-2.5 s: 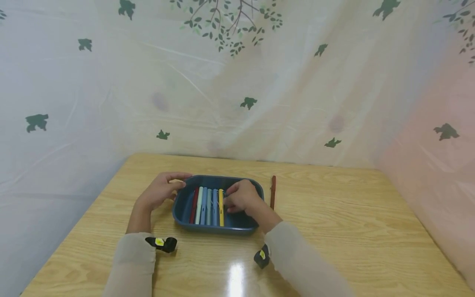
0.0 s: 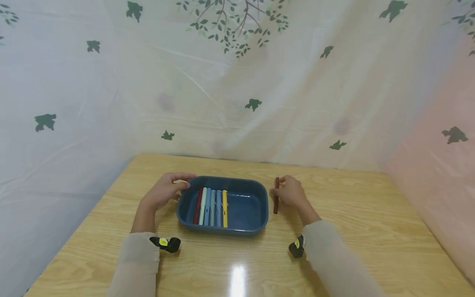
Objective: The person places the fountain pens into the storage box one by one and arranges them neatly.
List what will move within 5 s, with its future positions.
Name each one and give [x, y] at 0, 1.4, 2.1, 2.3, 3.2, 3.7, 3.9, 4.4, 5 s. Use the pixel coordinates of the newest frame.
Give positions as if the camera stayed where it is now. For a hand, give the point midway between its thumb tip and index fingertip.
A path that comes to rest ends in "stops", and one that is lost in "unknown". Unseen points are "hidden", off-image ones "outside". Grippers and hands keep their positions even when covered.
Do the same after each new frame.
dark red fountain pen: [276, 196] [281, 192] [282, 192] [283, 191] [281, 181] [272, 178] [267, 178] [252, 181] [242, 190]
right hand: [276, 187] [279, 184] [281, 184] [282, 182] [280, 171] [270, 168] [265, 167] [250, 173] [238, 182]

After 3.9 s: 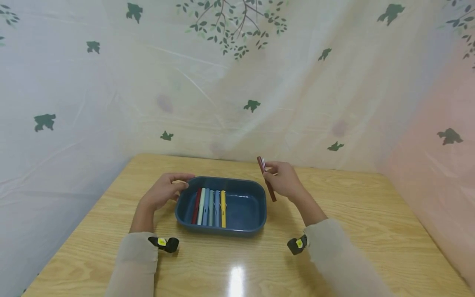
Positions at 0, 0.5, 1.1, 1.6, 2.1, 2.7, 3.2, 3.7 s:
dark red fountain pen: [266, 179] [252, 182] [242, 191] [236, 199] [234, 207] [234, 209] [230, 210] [229, 209]
right hand: [264, 168] [249, 174] [237, 184] [232, 192] [231, 200] [232, 203] stops

